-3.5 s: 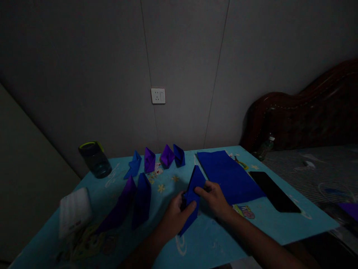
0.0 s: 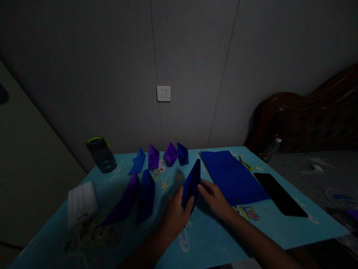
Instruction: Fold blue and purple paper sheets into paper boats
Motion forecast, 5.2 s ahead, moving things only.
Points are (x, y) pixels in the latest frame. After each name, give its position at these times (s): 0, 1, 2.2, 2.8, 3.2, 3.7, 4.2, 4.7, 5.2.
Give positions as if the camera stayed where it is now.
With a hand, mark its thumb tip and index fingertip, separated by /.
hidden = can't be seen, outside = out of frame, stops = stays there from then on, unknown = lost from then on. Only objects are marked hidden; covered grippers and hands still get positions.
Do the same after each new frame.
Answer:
dark blue paper boat: (192, 186) (183, 183) (169, 196) (167, 192) (165, 193) (164, 194) (166, 193) stops
left hand: (193, 196)/(191, 183) (185, 189)/(182, 180) (142, 224)/(143, 210) (138, 222)/(149, 207) (141, 216)/(147, 205) (143, 215)/(147, 205) (149, 222)/(152, 211) (156, 227)/(164, 214) (175, 234)/(179, 223)
right hand: (197, 184)/(190, 180) (190, 209)/(185, 195) (176, 199)/(178, 206) (175, 194)/(172, 197) (175, 195)/(170, 195) (174, 199)/(167, 197) (176, 195)/(172, 195) (223, 198)/(215, 188) (231, 205)/(224, 198)

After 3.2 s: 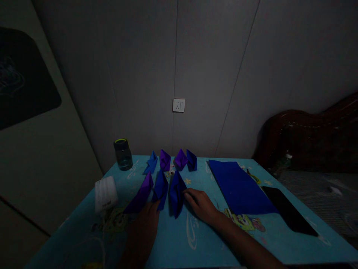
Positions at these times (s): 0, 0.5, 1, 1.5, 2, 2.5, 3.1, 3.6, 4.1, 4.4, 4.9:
blue paper sheet: (238, 187) (238, 187) (238, 187) (238, 187) (240, 186) (232, 204) (226, 202) (239, 208) (230, 203) (225, 199) (224, 200)
left hand: (155, 211)/(160, 202) (157, 210)/(160, 202) (164, 215)/(166, 206) (169, 221)/(176, 212) (185, 230)/(188, 221) (217, 192)/(217, 194) (210, 190)/(209, 184) (200, 182)/(207, 184) (209, 194)/(206, 182) (205, 190)/(203, 181) (203, 194)/(209, 181)
right hand: (185, 195)/(181, 196) (185, 200)/(178, 197) (186, 196)/(182, 197) (229, 205)/(222, 196) (237, 213)/(231, 206) (230, 243)/(219, 232) (238, 185)/(232, 181) (245, 193)/(245, 192) (244, 190)/(242, 193) (243, 186)/(239, 178) (230, 192)/(234, 181)

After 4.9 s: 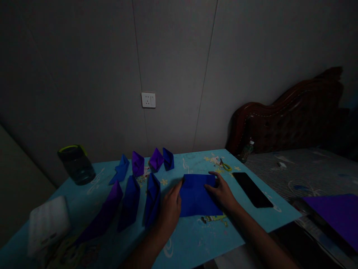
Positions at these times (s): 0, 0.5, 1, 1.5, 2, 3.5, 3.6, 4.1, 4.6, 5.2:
blue paper sheet: (199, 195) (195, 203) (193, 202) (192, 196) (197, 202) (189, 184) (191, 178) (190, 176) (189, 176) (192, 180)
left hand: (179, 194)/(184, 179) (182, 205)/(191, 196) (196, 225)/(195, 202) (187, 201)/(192, 199) (190, 206)/(192, 205) (177, 184)/(174, 177) (177, 184)/(175, 176) (173, 184)/(174, 179) (169, 183)/(169, 175) (173, 183)/(174, 182)
right hand: (205, 185)/(209, 173) (201, 196)/(193, 190) (200, 210)/(193, 199) (207, 199)/(203, 203) (211, 196)/(207, 199) (201, 173)/(202, 173) (204, 173)/(205, 170) (206, 173)/(211, 175) (203, 178)/(197, 174) (207, 175)/(205, 174)

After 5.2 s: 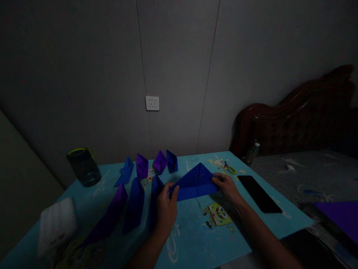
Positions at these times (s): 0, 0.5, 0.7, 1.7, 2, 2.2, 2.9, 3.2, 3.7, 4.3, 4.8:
blue paper sheet: (196, 183) (197, 187) (197, 186) (195, 175) (191, 174) (189, 173) (183, 178) (190, 175) (188, 181) (192, 188) (194, 191)
left hand: (177, 186)/(178, 185) (175, 189)/(181, 187) (176, 188)/(178, 181) (176, 186)/(170, 177) (175, 184)/(172, 184) (175, 184)/(172, 181) (193, 201)/(201, 192) (191, 200)/(198, 191) (183, 188)/(182, 183) (187, 191)/(184, 184) (191, 196)/(190, 193)
right hand: (211, 179)/(210, 177) (211, 179)/(214, 180) (211, 179)/(213, 179) (212, 176)/(213, 172) (209, 179)/(210, 177) (208, 182)/(208, 175) (195, 191)/(189, 186) (199, 184)/(194, 181) (200, 188)/(196, 181) (208, 183)/(204, 174) (209, 184)/(205, 176)

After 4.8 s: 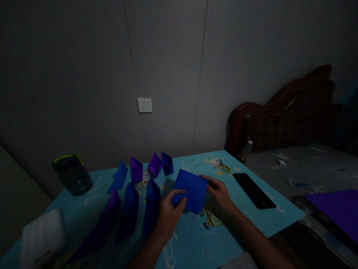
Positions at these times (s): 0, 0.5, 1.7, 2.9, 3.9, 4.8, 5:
blue paper sheet: (190, 191) (193, 192) (189, 197) (189, 184) (187, 190) (189, 196) (187, 193)
left hand: (187, 197)/(185, 194) (187, 196)/(185, 193) (180, 194)/(181, 183) (182, 196)/(183, 197) (179, 194)/(179, 180) (184, 199)/(183, 185) (178, 194)/(178, 183)
right hand: (203, 183)/(200, 176) (207, 182)/(203, 178) (199, 188)/(195, 179) (204, 185)/(203, 182) (197, 197)/(192, 181) (195, 193)/(189, 184) (199, 193)/(191, 190)

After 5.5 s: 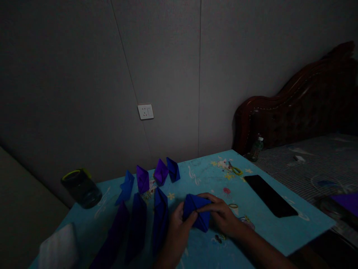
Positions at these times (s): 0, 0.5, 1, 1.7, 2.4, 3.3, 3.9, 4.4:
blue paper sheet: (196, 211) (198, 213) (199, 204) (207, 220) (199, 212) (210, 210) (218, 208) (207, 204)
left hand: (196, 210)/(194, 201) (197, 216)/(200, 211) (189, 205)/(184, 200) (209, 225)/(205, 215) (199, 211)/(198, 209) unknown
right hand: (207, 210)/(196, 213) (198, 213)/(198, 216) (213, 190)/(209, 189) (207, 199)/(206, 202) (258, 191)/(265, 182) (224, 208)/(220, 186) (216, 201)/(213, 204) (207, 196)/(207, 206)

